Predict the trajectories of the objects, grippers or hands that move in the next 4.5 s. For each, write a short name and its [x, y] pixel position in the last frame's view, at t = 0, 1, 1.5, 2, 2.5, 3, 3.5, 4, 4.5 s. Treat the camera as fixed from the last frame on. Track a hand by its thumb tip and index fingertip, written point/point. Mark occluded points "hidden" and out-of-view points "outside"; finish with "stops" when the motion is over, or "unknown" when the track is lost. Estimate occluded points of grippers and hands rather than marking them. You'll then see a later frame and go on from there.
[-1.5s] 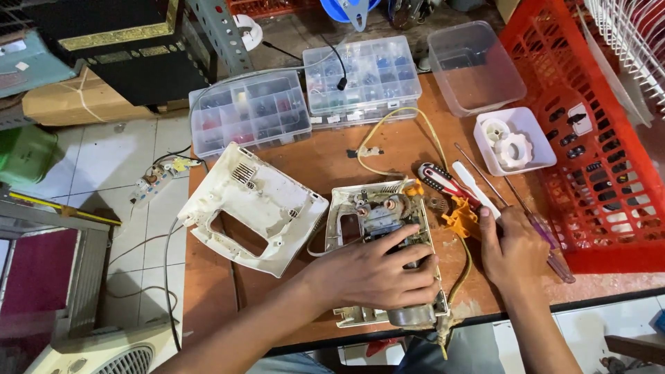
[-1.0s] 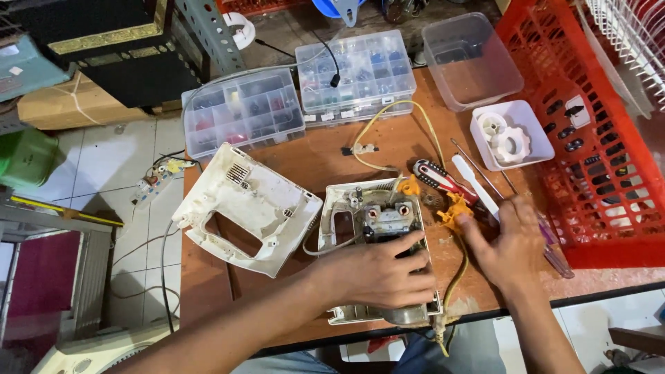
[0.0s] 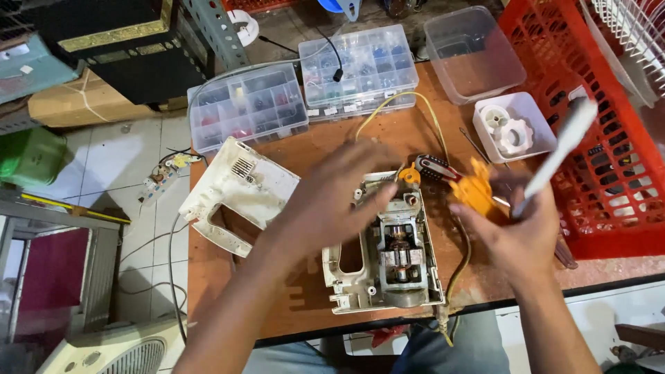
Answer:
white toothbrush: [552, 161] [392, 187] [393, 168] [396, 178] [405, 169] [428, 146] [433, 134] [422, 146] [418, 155]
orange plastic ejector part: [477, 193] [353, 147] [358, 149] [346, 147] [357, 169] [351, 167] [349, 163] [332, 181] [337, 189]
left hand: [393, 186]/[405, 162] [321, 133]/[365, 122] [326, 138]/[354, 116] [316, 139]/[349, 119] [348, 146]/[379, 171] [339, 142]/[365, 147] [336, 140]/[356, 142] [332, 155]/[362, 141] [334, 165]/[365, 157]
right hand: [455, 208]/[490, 175] [414, 202]/[435, 206] [401, 195]/[423, 228] [411, 190]/[426, 210] [418, 176]/[440, 185] [441, 158]/[477, 171] [444, 146]/[486, 178] [433, 160]/[459, 171] [426, 162]/[431, 179]

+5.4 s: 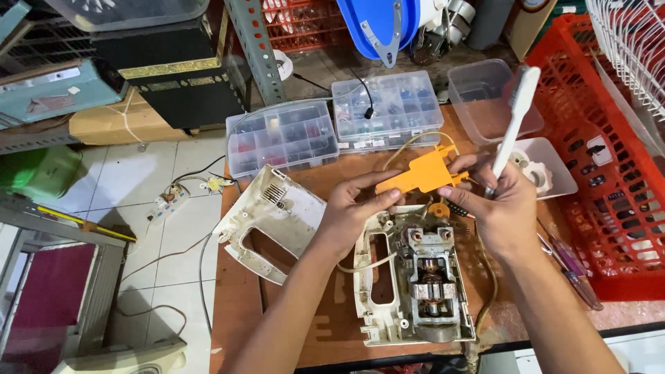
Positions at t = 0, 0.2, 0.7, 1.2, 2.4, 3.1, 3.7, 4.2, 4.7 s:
white toothbrush: [512, 130] [514, 126] [437, 169] [440, 203] [464, 199] [430, 194] [437, 197] [422, 213] [446, 216]
orange plastic ejector part: [424, 172] [426, 171] [385, 180] [390, 196] [403, 191] [402, 198] [378, 205] [371, 207] [373, 207]
left hand: [401, 194]/[399, 172] [408, 212]/[403, 166] [389, 181]/[408, 169] [372, 180]/[414, 197] [384, 197]/[379, 200] [400, 197]/[383, 176] [325, 183]/[375, 181] [327, 184]/[367, 195] [324, 182]/[368, 188]
right hand: [438, 189]/[491, 194] [443, 185]/[494, 191] [405, 220]/[438, 222] [464, 210]/[463, 230] [482, 211]/[492, 248] [421, 218]/[423, 196] [455, 215]/[439, 196] [443, 226]/[436, 215] [470, 225]/[443, 211]

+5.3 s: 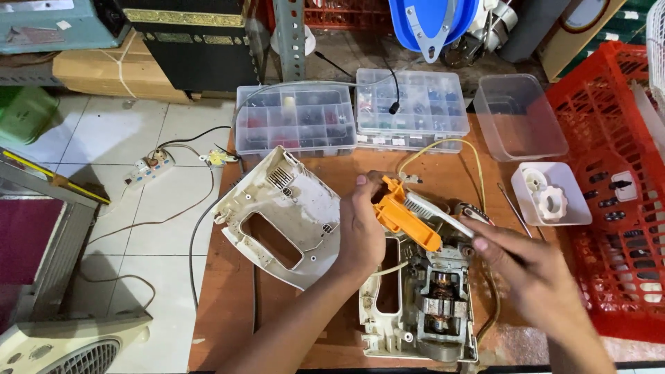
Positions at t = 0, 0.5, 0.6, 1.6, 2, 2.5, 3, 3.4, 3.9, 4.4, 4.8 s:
white toothbrush: [457, 225] [437, 238] [441, 241] [411, 277] [420, 275] [430, 259] [451, 249] [458, 282] [479, 261] [483, 261] [489, 274]
orange plastic ejector part: [402, 216] [395, 215] [399, 219] [388, 232] [388, 228] [394, 238] [398, 247] [400, 245] [403, 245] [414, 251] [417, 253]
left hand: [359, 178]/[404, 189] [356, 185]/[396, 185] [366, 188]/[406, 188] [353, 207]/[394, 208] [355, 202]/[398, 209] [349, 206]/[407, 208] [358, 204]/[413, 212] [367, 226]/[427, 228] [379, 237]/[421, 224] [408, 267]/[422, 229] [407, 276]/[407, 235]
right hand: [481, 250]/[465, 222] [458, 271]/[453, 240] [464, 277]/[461, 243] [431, 307]/[425, 273] [437, 309]/[439, 272] [455, 292]/[453, 262] [461, 286]/[466, 258] [475, 316]/[485, 280] [494, 297]/[503, 266] [504, 300]/[499, 276] [501, 308]/[514, 279]

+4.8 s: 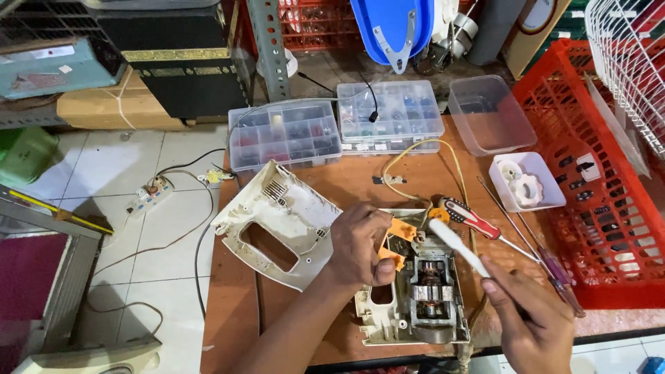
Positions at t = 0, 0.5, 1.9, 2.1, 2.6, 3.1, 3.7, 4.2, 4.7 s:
white toothbrush: [470, 258] [439, 224] [456, 201] [454, 231] [463, 238] [464, 242] [447, 236] [475, 234] [473, 220]
orange plastic ejector part: [397, 241] [412, 255] [401, 193] [392, 200] [392, 192] [395, 194] [413, 203] [412, 201] [427, 219]
left hand: [389, 262]/[388, 226] [420, 288]/[408, 244] [399, 213]/[378, 156] [387, 209]/[381, 162] [385, 200]/[384, 163] [393, 200]/[385, 159] [414, 227]/[399, 164] [430, 243]/[390, 158] [441, 260]/[415, 173]
right hand: [484, 288]/[492, 259] [430, 252]/[421, 238] [470, 230]/[456, 221] [469, 252]/[463, 230] [475, 263]/[469, 242] [479, 265]/[475, 244] [465, 258]/[454, 233] [485, 254]/[474, 233] [495, 237]/[481, 219]

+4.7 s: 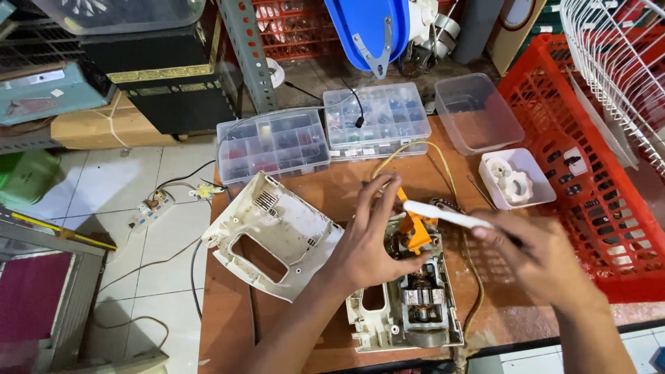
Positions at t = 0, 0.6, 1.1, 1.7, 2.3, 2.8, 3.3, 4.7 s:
white toothbrush: [462, 220] [471, 182] [462, 184] [438, 202] [459, 239] [453, 237] [439, 234] [480, 245]
orange plastic ejector part: [414, 222] [401, 212] [393, 209] [385, 218] [374, 213] [355, 196] [371, 205] [362, 191]
left hand: [430, 262]/[399, 177] [414, 249]/[393, 167] [406, 240]/[386, 163] [393, 257]/[393, 173] [375, 241]/[384, 162] [355, 191]/[357, 172] [375, 200]/[375, 163] [386, 210]/[354, 157]
right hand: [484, 237]/[470, 219] [487, 206]/[488, 184] [476, 206]/[474, 190] [452, 226]/[442, 212] [480, 260]/[465, 242] [470, 258]/[457, 244] [458, 255]/[449, 235] [485, 267]/[476, 267]

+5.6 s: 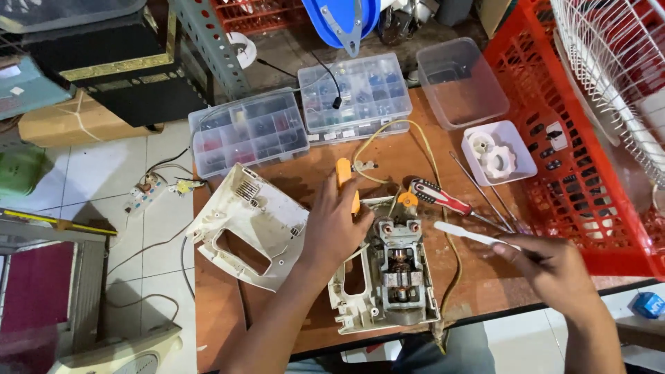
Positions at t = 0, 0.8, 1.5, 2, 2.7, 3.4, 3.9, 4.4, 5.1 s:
white toothbrush: [484, 240] [485, 246] [481, 248] [445, 272] [436, 257] [444, 239] [441, 228] [486, 236] [474, 283]
orange plastic ejector part: [347, 184] [354, 206] [365, 219] [360, 219] stops
left hand: [370, 211]/[361, 179] [381, 243]/[374, 195] [394, 248]/[386, 214] [388, 250]/[384, 209] [375, 248]/[380, 210] [382, 247]/[384, 218] [401, 255]/[377, 205] [388, 250]/[382, 208] [385, 249]/[382, 213]
right hand: [498, 257]/[489, 247] [501, 265]/[496, 251] [505, 269]/[495, 256] [467, 287]/[455, 280] [453, 273]/[445, 261] [463, 258]/[449, 261] [463, 238]/[449, 229] [510, 257]/[496, 248] [494, 297]/[479, 295]

